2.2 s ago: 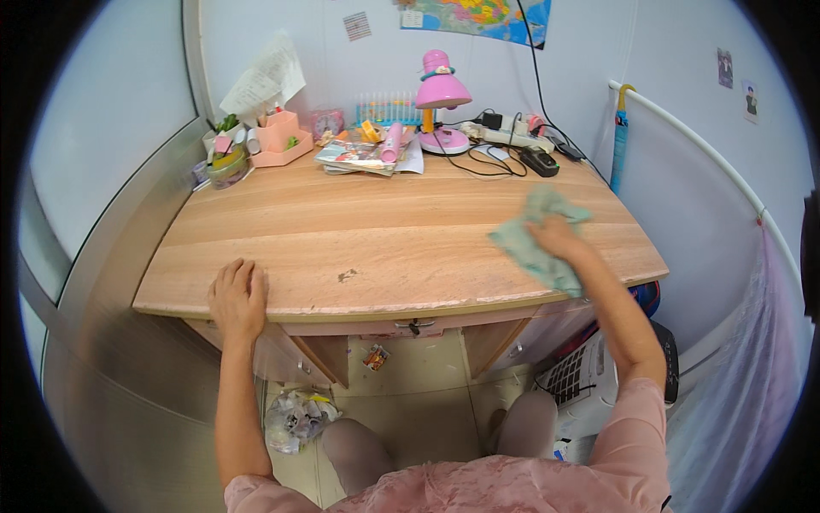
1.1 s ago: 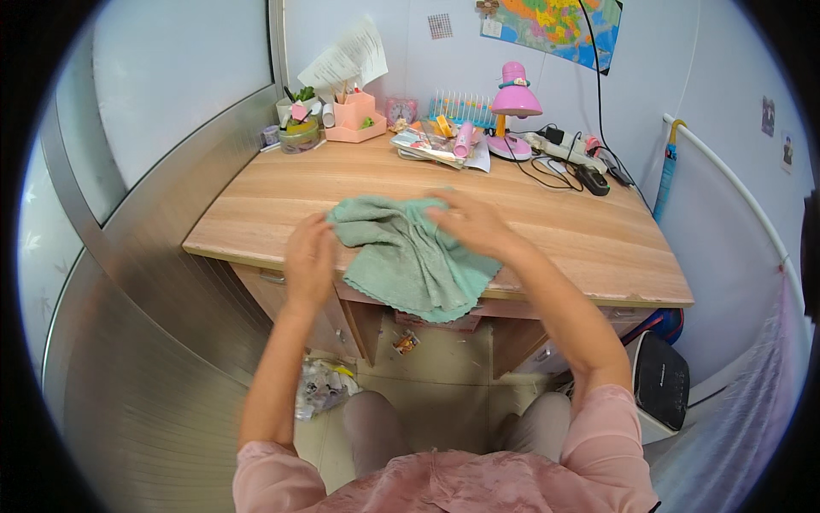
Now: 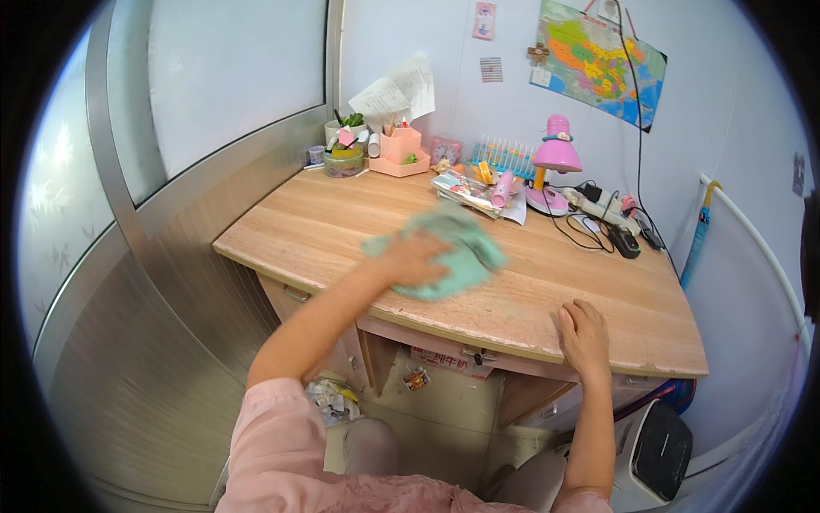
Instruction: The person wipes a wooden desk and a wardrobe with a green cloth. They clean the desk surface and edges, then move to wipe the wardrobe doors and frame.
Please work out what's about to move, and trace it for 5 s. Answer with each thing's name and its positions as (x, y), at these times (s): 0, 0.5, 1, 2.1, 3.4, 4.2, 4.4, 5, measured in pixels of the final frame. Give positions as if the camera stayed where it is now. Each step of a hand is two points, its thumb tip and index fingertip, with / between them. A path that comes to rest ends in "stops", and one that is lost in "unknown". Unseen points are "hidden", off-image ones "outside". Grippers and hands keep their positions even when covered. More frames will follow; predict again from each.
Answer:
green cloth: (442, 254) (303, 236) (269, 231) (332, 266) (247, 238) (250, 234) (294, 233) (281, 265)
left hand: (442, 273)/(444, 246) (327, 251)/(323, 234) (290, 237)/(281, 225) (357, 276)/(346, 256) (253, 241)/(255, 233) (262, 236)/(261, 231) (324, 245)/(324, 236) (259, 374)/(262, 374)
right hand: (563, 315)/(569, 308) (556, 315)/(567, 306) (562, 316)/(572, 306) (558, 312)/(567, 303) (336, 497)/(341, 500) (298, 433)/(296, 428) (305, 421)/(298, 413) (278, 282)/(292, 247)

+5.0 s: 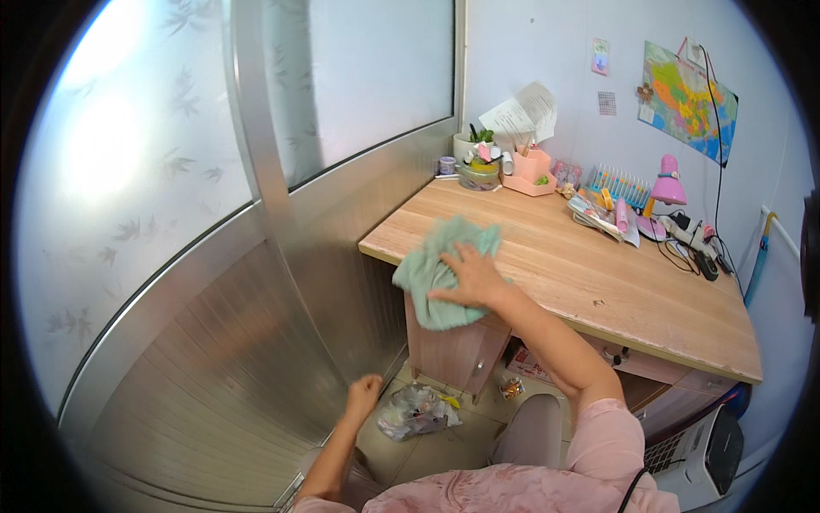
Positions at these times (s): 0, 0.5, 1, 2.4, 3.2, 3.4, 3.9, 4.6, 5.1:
green cloth: (445, 271) (382, 134) (418, 148) (332, 114) (352, 246) (378, 218) (272, 141) (293, 238) (172, 231)
left hand: (385, 378)/(386, 377) (403, 407)/(396, 397) (400, 412)/(395, 402) (398, 408)/(392, 401) (397, 405)/(391, 397) (395, 407)/(390, 397) (393, 405)/(388, 396) stops
right hand: (443, 287)/(455, 254) (388, 144)/(399, 121) (401, 151)/(413, 147) (317, 127)/(326, 104) (347, 248)/(348, 222) (360, 227)/(365, 212) (264, 168)/(249, 130) (280, 258)/(261, 240) (188, 245)/(169, 231)

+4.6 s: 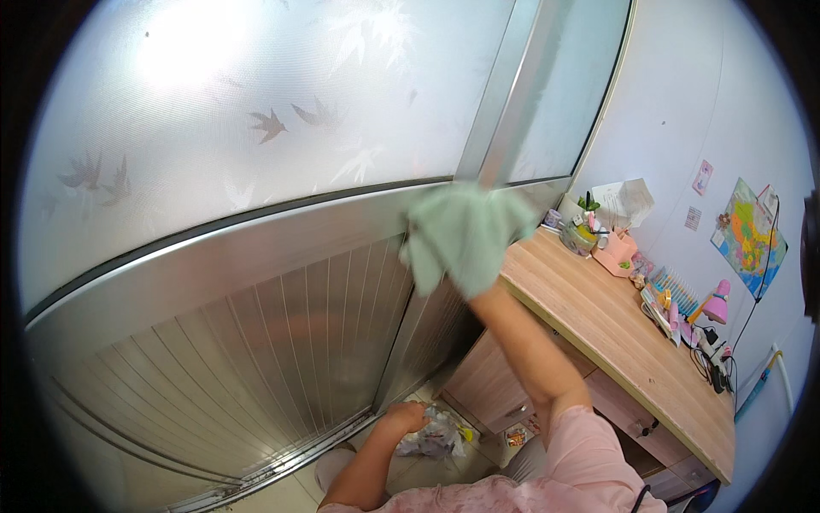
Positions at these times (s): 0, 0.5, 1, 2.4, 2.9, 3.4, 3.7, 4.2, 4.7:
green cloth: (465, 233) (358, 154) (356, 153) hidden (266, 57) (92, 174) (258, 226) (54, 242) (199, 308)
left hand: (429, 420)/(422, 410) (430, 418)/(424, 407) (417, 261)/(426, 198) unknown
right hand: (433, 246)/(431, 219) (368, 182)/(357, 151) (351, 218)/(346, 160) (599, 347)/(604, 345) (596, 349)/(605, 341) (518, 309)/(535, 289) (504, 302)/(512, 268) stops

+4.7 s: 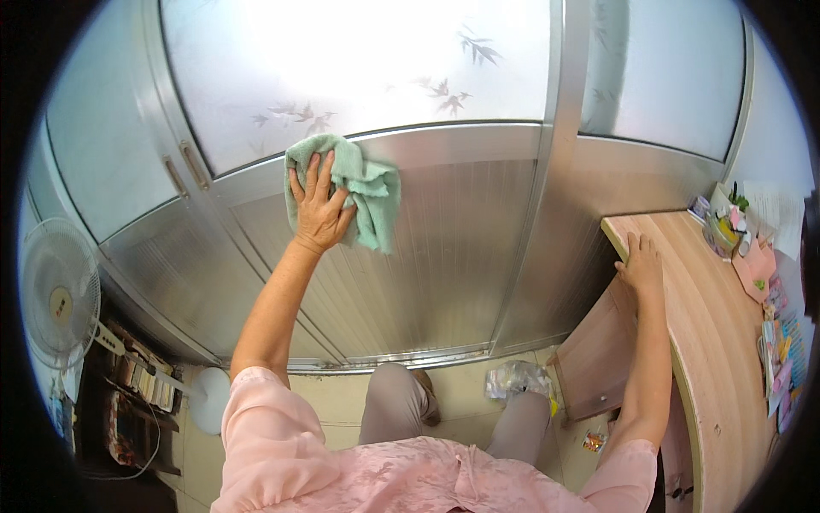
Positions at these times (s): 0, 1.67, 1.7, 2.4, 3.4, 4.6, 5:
green cloth: (346, 189) (508, 332) (506, 336) (478, 185) (450, 343) (442, 334) (421, 319)
left hand: (356, 200)/(352, 181) (509, 343)/(511, 328) (508, 345)/(508, 331) (474, 192)/(460, 175) (476, 342)/(485, 335) (446, 333)/(459, 325) (432, 322)/(438, 309)

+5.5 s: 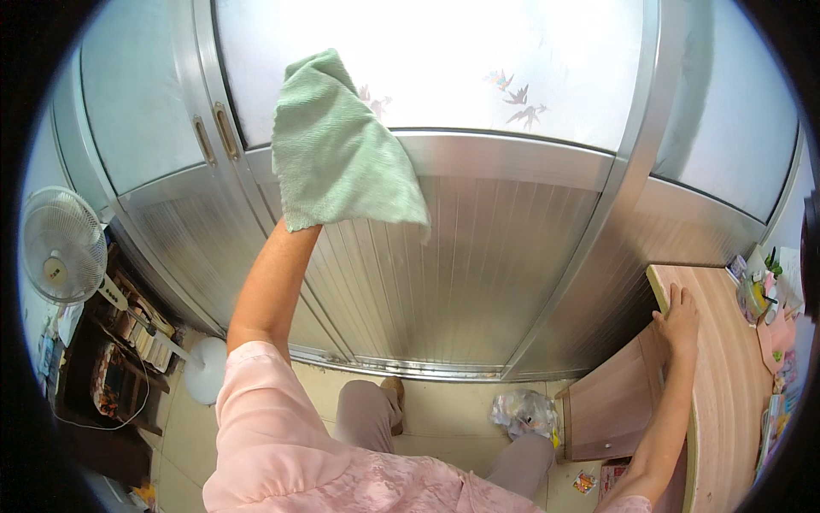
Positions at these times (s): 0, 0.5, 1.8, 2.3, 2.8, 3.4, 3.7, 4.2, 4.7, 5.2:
green cloth: (340, 147) (409, 109) (317, 186) (404, 318) (356, 226) (303, 229) (349, 303) (407, 351) (330, 259) (412, 274)
left hand: (362, 136)/(356, 107) (400, 97)/(383, 57) (290, 180)/(290, 167) (401, 304)/(408, 296) (382, 218)/(368, 200) (326, 208)/(313, 191) (374, 288)/(365, 280) (410, 334)/(408, 337) (370, 229)/(357, 218) (423, 277)/(420, 244)

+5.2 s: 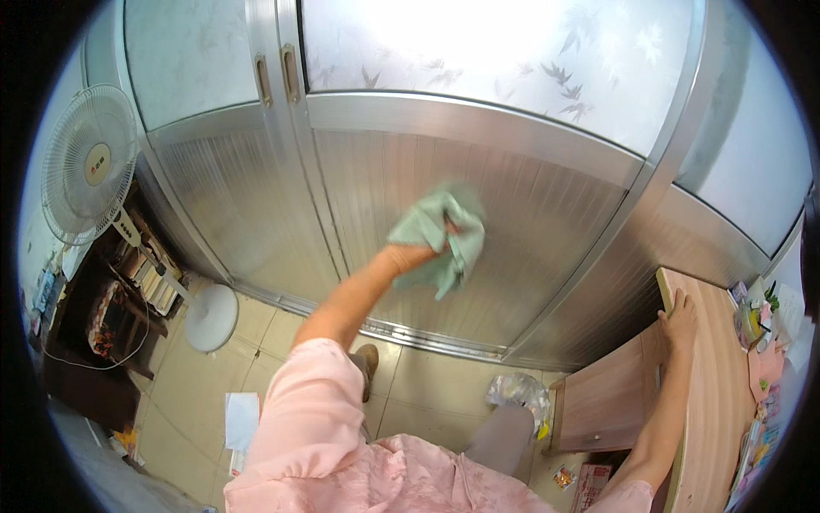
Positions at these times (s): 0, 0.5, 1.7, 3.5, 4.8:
green cloth: (442, 239) (358, 190) (326, 218) outside (259, 40)
left hand: (452, 243)/(453, 212) (370, 194)/(362, 165) (347, 220)/(335, 196) outside (264, 35)/(246, 14)
right hand: (664, 316)/(682, 290) (664, 316)/(681, 289) (411, 393)/(413, 388) (449, 131)/(459, 106) (455, 133)/(466, 108)

